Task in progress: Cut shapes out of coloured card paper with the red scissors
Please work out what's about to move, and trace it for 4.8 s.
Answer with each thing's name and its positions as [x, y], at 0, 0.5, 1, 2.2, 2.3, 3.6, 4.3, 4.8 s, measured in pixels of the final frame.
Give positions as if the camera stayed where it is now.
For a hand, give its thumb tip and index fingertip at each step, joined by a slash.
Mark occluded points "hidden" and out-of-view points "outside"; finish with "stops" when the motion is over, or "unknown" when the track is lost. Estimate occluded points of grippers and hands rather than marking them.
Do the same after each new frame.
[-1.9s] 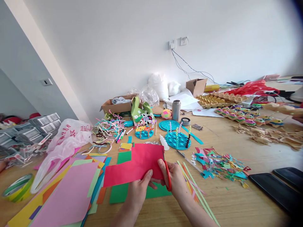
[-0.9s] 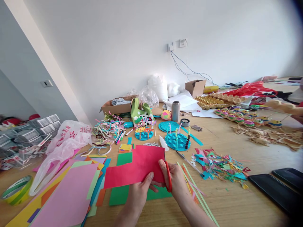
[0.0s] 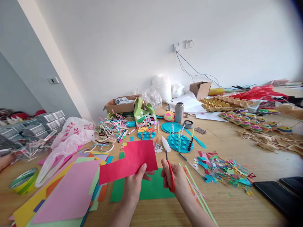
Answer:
red card sheet: [133, 161] [126, 160] [127, 161] stops
red-handled scissors: [169, 169] [166, 172] [158, 180] stops
left hand: [146, 164]/[146, 162] [139, 159]/[135, 154] [140, 160]/[136, 154] [139, 160]/[138, 158] stops
right hand: [162, 158]/[162, 177] [155, 163]/[158, 179] [148, 171]/[152, 190] [148, 170]/[151, 190] [148, 171]/[151, 191] [148, 169]/[151, 189] stops

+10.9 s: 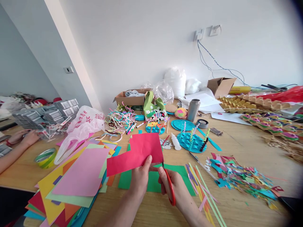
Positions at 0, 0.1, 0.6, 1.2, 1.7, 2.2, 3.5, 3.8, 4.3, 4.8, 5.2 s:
red card sheet: [139, 154] [139, 154] [139, 154] [139, 155] [140, 155] [141, 156] [143, 155] stops
left hand: [150, 156]/[146, 150] [150, 156]/[145, 149] [150, 156]/[148, 150] [150, 156]/[147, 150] [152, 157]/[149, 153] [152, 158]/[150, 154] [155, 158]/[154, 161] [156, 159]/[154, 161] [156, 159]/[154, 160] [156, 160]/[155, 161] [157, 160]/[156, 162]
right hand: [157, 166]/[161, 185] [158, 166]/[161, 185] [158, 166]/[160, 185] [157, 166]/[161, 185] [157, 166]/[161, 184] [158, 165]/[161, 184] [160, 164]/[162, 182] [160, 164]/[162, 182] [160, 163]/[163, 181] [160, 162]/[163, 181] [162, 162]/[164, 181]

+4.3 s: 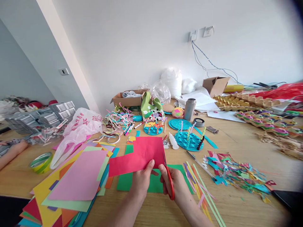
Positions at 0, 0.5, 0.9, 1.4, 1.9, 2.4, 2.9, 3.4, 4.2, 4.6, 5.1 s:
red-handled scissors: [168, 172] [168, 172] [169, 171] [170, 171] [170, 172] [171, 171] [171, 171] [172, 171] stops
left hand: [154, 159]/[152, 160] [154, 160]/[153, 161] [155, 160]/[154, 162] [155, 161]/[155, 164] [156, 161]/[155, 164] [158, 162]/[156, 163] [158, 163]/[156, 163] stops
right hand: [158, 163]/[161, 181] [158, 162]/[162, 181] [160, 162]/[162, 181] [160, 161]/[162, 180] [160, 162]/[162, 180] [161, 161]/[162, 179] [162, 160]/[162, 179] [163, 161]/[163, 179] [164, 160]/[166, 180] stops

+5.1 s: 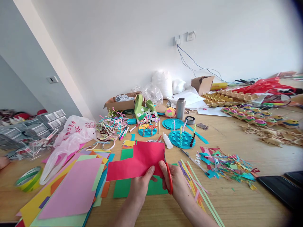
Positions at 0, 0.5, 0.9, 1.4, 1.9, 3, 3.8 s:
left hand: [154, 165]/[152, 165] [154, 165]/[153, 168] [155, 165]/[155, 172] [155, 166]/[155, 173] [156, 167]/[156, 174] stops
right hand: [159, 161]/[163, 180] [159, 161]/[163, 180] [160, 160]/[158, 178] [160, 159]/[161, 181] [161, 158]/[157, 174] [163, 156]/[160, 178] [163, 155]/[158, 173]

